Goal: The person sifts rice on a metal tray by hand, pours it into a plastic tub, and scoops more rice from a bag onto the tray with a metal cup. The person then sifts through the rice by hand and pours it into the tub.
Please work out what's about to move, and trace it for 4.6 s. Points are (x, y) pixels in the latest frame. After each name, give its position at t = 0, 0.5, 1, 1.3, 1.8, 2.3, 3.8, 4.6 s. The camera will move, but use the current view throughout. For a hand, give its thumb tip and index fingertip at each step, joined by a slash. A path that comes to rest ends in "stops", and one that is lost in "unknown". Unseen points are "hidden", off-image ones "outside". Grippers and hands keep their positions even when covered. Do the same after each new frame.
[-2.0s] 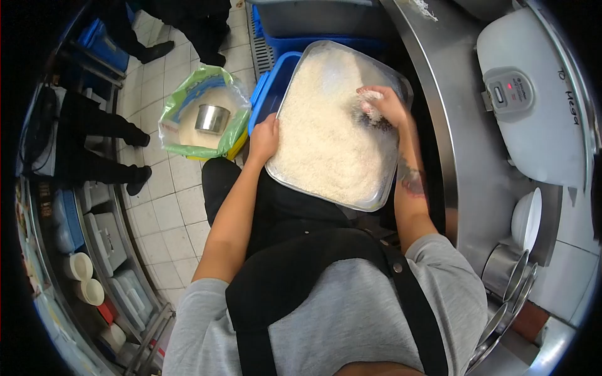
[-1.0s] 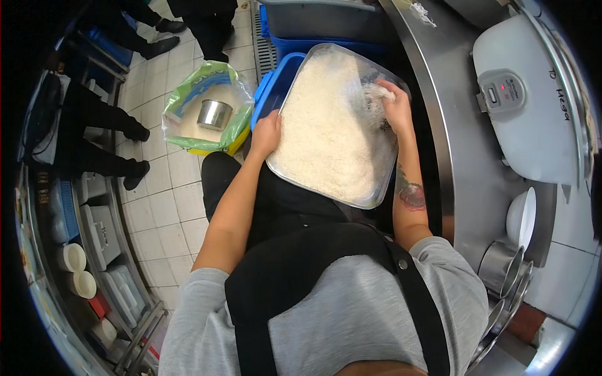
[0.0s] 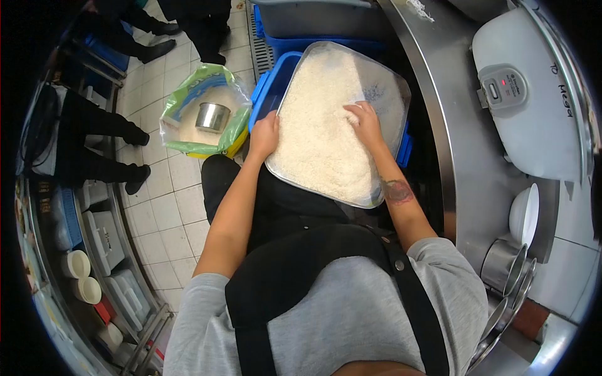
right hand: (354, 111)/(350, 103) (399, 77)/(391, 69) (301, 112)/(295, 103) (356, 94)/(355, 86) (386, 88)/(379, 70) (319, 154)/(313, 143) (344, 105)/(357, 88) (362, 112)/(363, 96)

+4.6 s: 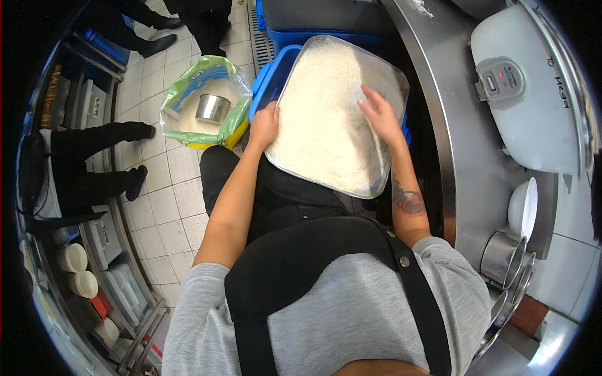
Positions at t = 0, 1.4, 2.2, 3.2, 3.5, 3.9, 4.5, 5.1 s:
right hand: (361, 103)/(363, 88) (347, 97)/(348, 86) (363, 123)/(357, 113) (345, 104)/(345, 93) (334, 147)/(328, 134) (360, 150)/(375, 123) (330, 126)/(340, 106) (360, 117)/(360, 100)

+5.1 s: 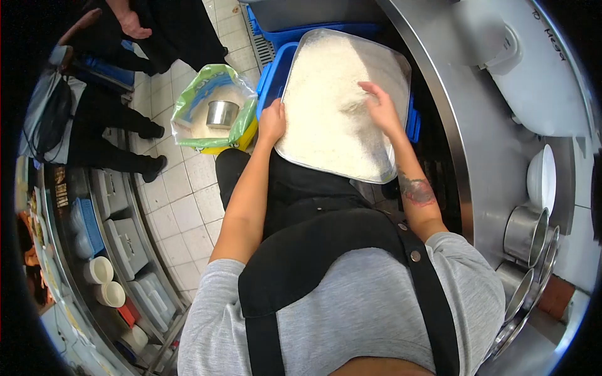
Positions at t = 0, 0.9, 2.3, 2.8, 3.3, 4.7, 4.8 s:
rectangular metal tray: (343, 104) (345, 104) (329, 146) (336, 143) (334, 154) (346, 107) (353, 96)
left hand: (282, 104)/(282, 101) (282, 103)/(282, 100) (257, 136)/(259, 137) (255, 120)/(260, 125) (262, 150)/(272, 137) (276, 130)/(282, 104) (289, 113)/(285, 102)
right hand: (363, 102)/(360, 85) (364, 113)/(354, 101) (394, 151)/(397, 152) (402, 152)/(397, 149) (399, 157)/(395, 159) (419, 115)/(422, 109) (421, 110)/(427, 105)

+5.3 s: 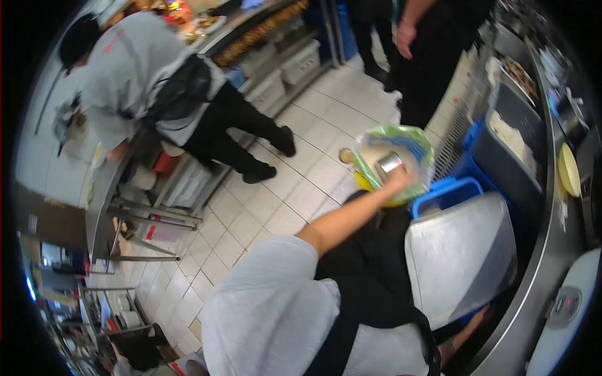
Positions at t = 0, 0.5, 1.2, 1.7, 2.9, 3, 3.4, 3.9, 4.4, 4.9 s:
rectangular metal tray: (461, 257) (453, 267) (452, 267) (454, 261) (450, 258) (449, 259) (453, 254) (451, 264) (450, 268) (453, 261)
metal cup: (390, 166) (394, 169) (383, 186) (383, 169) (510, 219) (515, 227) (478, 170) (394, 157) (392, 186) (383, 176)
left hand: (410, 176)/(406, 168) (403, 164)/(386, 155) (381, 184)/(393, 186) (376, 169)/(379, 163) (500, 223)/(526, 221) (505, 227)/(528, 235) (472, 178)/(477, 154) (400, 161)/(409, 153) (394, 188)/(403, 183) (381, 167)/(385, 166)

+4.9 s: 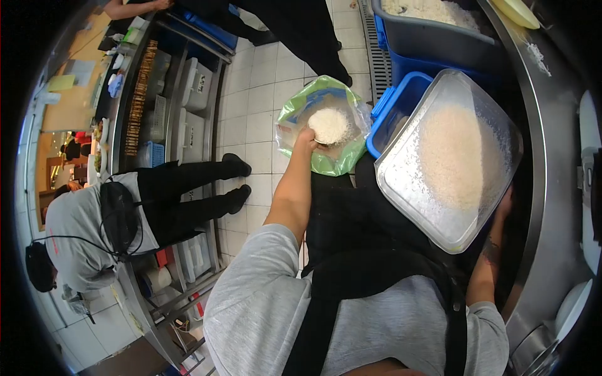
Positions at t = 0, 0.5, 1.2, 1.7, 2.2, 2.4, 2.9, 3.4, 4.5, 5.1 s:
metal cup: (328, 128) (319, 111) (449, 96) (470, 92) (329, 131) (324, 130) stops
left hand: (317, 126)/(322, 120) (307, 109)/(317, 105) (446, 114)/(463, 91) (462, 109)/(492, 101) (328, 121)/(325, 117) (387, 129)/(386, 122) (395, 145)/(397, 131) stops
right hand: (509, 183)/(504, 184) (507, 179)/(501, 185) (512, 179)/(513, 180) (512, 179)/(516, 179) (511, 182)/(517, 182) (506, 191)/(509, 188) (502, 188)/(510, 179) (439, 167)/(434, 154) (481, 185)/(484, 168) (454, 147)/(463, 136)

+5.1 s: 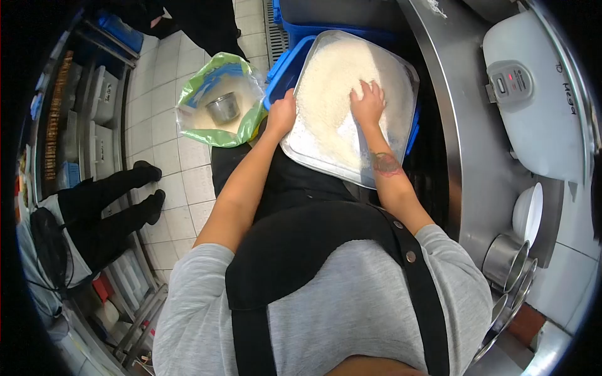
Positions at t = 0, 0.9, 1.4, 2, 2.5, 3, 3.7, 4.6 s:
right hand: (352, 94)/(360, 83) (375, 106)/(374, 91) (317, 104)/(318, 87) (368, 110)/(361, 93) (329, 153)/(322, 137) (339, 137)/(330, 129) (361, 137)/(386, 122) (368, 146)/(369, 145)

